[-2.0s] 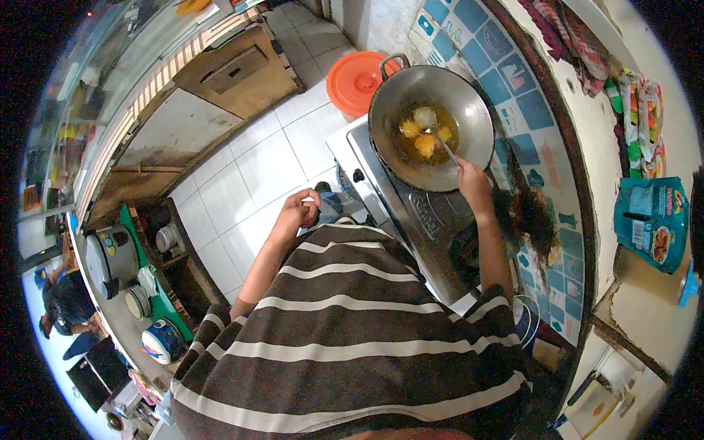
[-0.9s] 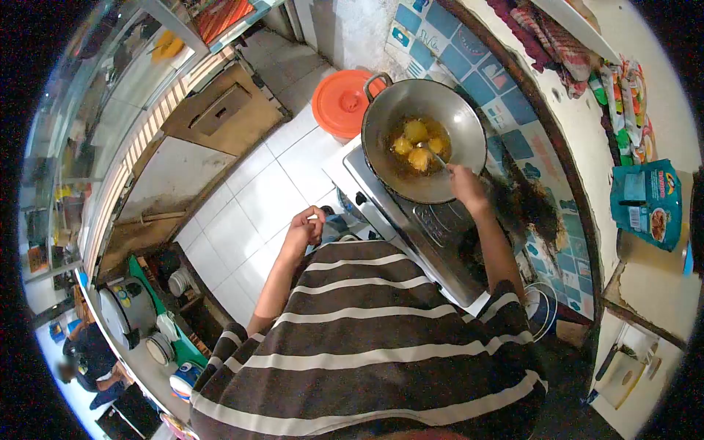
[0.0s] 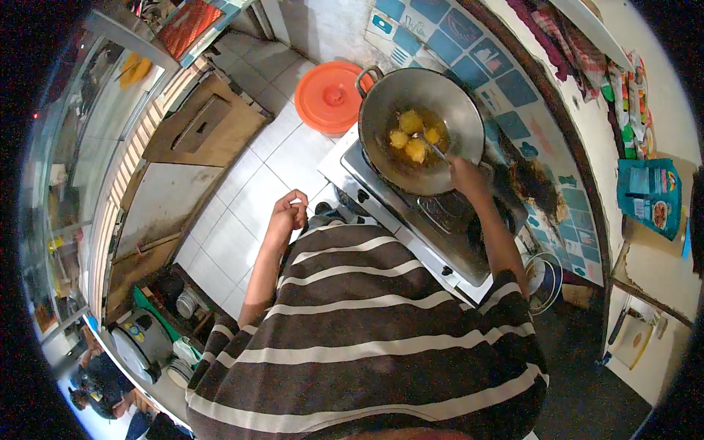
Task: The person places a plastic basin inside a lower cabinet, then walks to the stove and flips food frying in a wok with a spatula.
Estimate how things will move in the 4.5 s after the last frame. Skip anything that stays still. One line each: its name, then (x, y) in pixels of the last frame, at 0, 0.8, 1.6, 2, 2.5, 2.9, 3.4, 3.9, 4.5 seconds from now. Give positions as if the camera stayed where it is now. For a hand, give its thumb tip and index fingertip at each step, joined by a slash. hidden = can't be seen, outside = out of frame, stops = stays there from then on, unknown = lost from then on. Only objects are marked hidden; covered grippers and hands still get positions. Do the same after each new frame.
metal spatula: (429, 143) (432, 144) (460, 147) (454, 149) (436, 149) (434, 136) (446, 151) (427, 151) (429, 152)
left hand: (298, 215)/(306, 205) (318, 229)/(326, 217) (330, 236)/(337, 225) (330, 234)/(338, 223) (327, 228)/(335, 218) (325, 226)/(332, 217) stops
right hand: (451, 168)/(447, 157) (454, 167)/(450, 159) (483, 164)/(476, 158) (495, 181)/(486, 172) (461, 176)/(457, 166) (454, 165)/(452, 153) (472, 174)/(465, 166) (451, 182)/(445, 169) (451, 182)/(448, 173)

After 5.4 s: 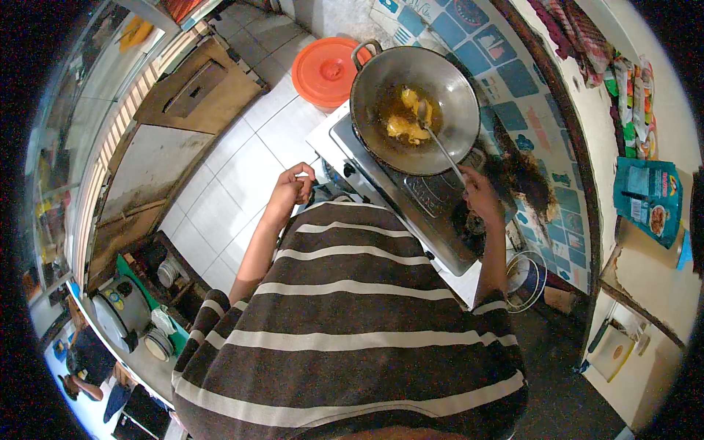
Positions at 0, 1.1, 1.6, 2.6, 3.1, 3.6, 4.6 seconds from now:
metal spatula: (438, 142) (422, 138) (422, 147) (413, 140) (406, 141) (419, 136) (457, 135)
yellow battered fritter: (397, 125) (390, 122) (392, 129) (398, 105) (401, 110) stops
yellow battered fritter: (416, 133) (422, 128) (428, 124) (428, 124) (428, 124) (428, 124) (410, 127)
yellow battered fritter: (421, 109) (419, 105) (419, 105) (419, 105) (419, 105) (419, 105) (430, 125)
left hand: (304, 189)/(312, 179) (298, 191)/(306, 182) (302, 190)/(310, 180) (284, 171)/(293, 161) (274, 157)/(284, 148) (295, 177)/(304, 166) (324, 195)/(335, 186)
right hand: (464, 178)/(461, 167) (448, 160)/(444, 147) (447, 175)/(446, 165) (432, 175)/(430, 164) (412, 191)/(418, 174) (432, 167)/(433, 168) (473, 165)/(474, 154)

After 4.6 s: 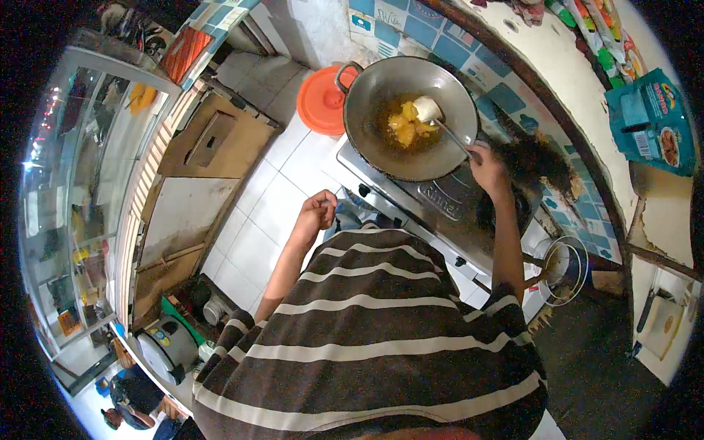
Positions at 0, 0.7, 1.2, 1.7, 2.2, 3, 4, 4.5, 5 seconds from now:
metal spatula: (447, 130) (440, 116) (434, 121) (446, 113) (437, 117) (433, 138) (436, 131) (451, 127) (440, 124)
left hand: (327, 214)/(335, 204) (325, 209)/(330, 203) (324, 211)/(331, 200) (320, 212)/(325, 201) (319, 211)/(324, 200) (310, 187)/(314, 181) (317, 233)/(323, 226) (325, 241)/(331, 233) (324, 219)/(331, 228)
right hand: (471, 156)/(469, 144) (467, 149)/(459, 133) (463, 155)/(456, 141) (473, 143)/(467, 129) (462, 146)/(459, 136) (442, 193)/(446, 182) (454, 162)/(451, 149) (464, 153)/(466, 152) (458, 151)/(457, 150)

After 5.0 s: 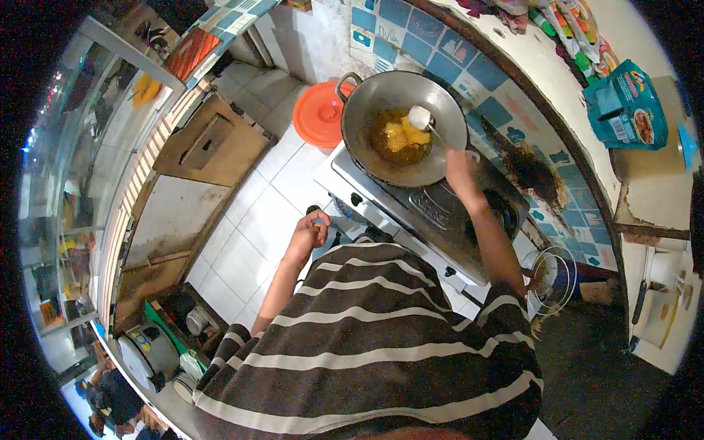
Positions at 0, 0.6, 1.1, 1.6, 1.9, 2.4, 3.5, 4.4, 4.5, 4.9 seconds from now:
metal spatula: (433, 132) (436, 132) (433, 131) (444, 122) (436, 129) (435, 131) (442, 133) (439, 133) (441, 132) (437, 127)
left hand: (322, 215)/(328, 225) (319, 228)/(325, 219) (319, 225)/(325, 215) (315, 222)/(321, 212) stops
right hand: (450, 157)/(449, 156) (453, 154)/(453, 156) (438, 158)/(437, 159) (463, 152)/(467, 146) (461, 163)/(458, 148) (467, 163)/(456, 142) (471, 161)/(461, 145) (463, 156)/(456, 145) (465, 155)/(458, 144) (459, 157)/(456, 143)

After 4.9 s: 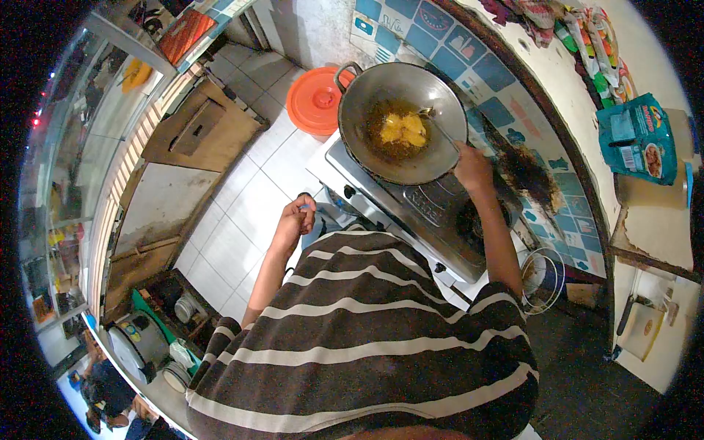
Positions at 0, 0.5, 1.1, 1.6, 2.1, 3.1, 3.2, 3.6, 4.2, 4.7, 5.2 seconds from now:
yellow battered fritter: (415, 137) (415, 136) (412, 139) (412, 139) (412, 139) (413, 124) stops

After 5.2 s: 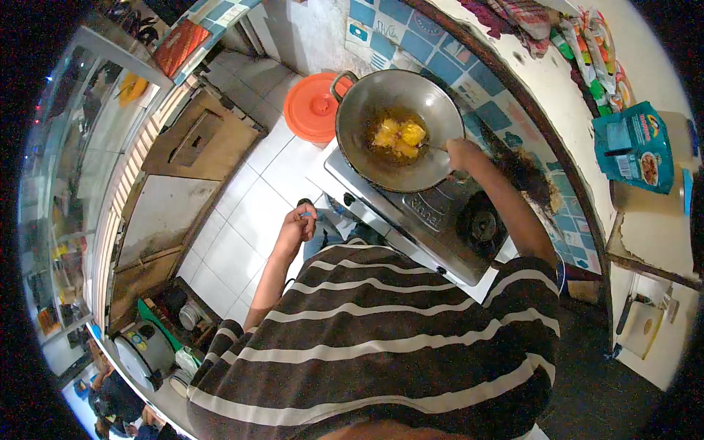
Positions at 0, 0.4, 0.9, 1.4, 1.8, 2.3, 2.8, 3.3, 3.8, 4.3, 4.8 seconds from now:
metal spatula: (430, 145) (433, 145) (448, 135) (436, 139) (427, 149) (440, 154) (446, 149) (415, 158) (413, 176) (424, 170) (409, 168)
yellow battered fritter: (389, 126) (389, 126) (389, 126) (389, 126) (389, 122) (409, 131) stops
yellow battered fritter: (384, 139) (384, 139) (384, 139) (384, 139) (375, 140) (391, 143) (393, 141) (400, 157) (398, 142) stops
yellow battered fritter: (412, 133) (411, 151) (411, 151) (408, 147) (399, 142) (411, 144) (420, 138) (383, 146) (383, 166) (392, 158) (410, 149)
left hand: (309, 225)/(315, 217) (315, 230)/(322, 222) (317, 232)/(324, 223) (312, 235)/(319, 225) (311, 236)/(316, 227) (315, 233)/(322, 224) (314, 233)/(321, 224) (312, 234)/(318, 224) (320, 233)/(327, 225) (323, 236)/(331, 229) (318, 241)/(322, 234)
right hand: (449, 159)/(447, 151) (459, 163)/(452, 151) (478, 163)/(472, 148) (461, 143)/(459, 137) (455, 153)/(452, 152) (469, 167)/(467, 165) (478, 164)/(475, 164) (441, 177)/(435, 167) (437, 220)/(434, 205) (448, 201)/(447, 188) (437, 180)/(433, 176)

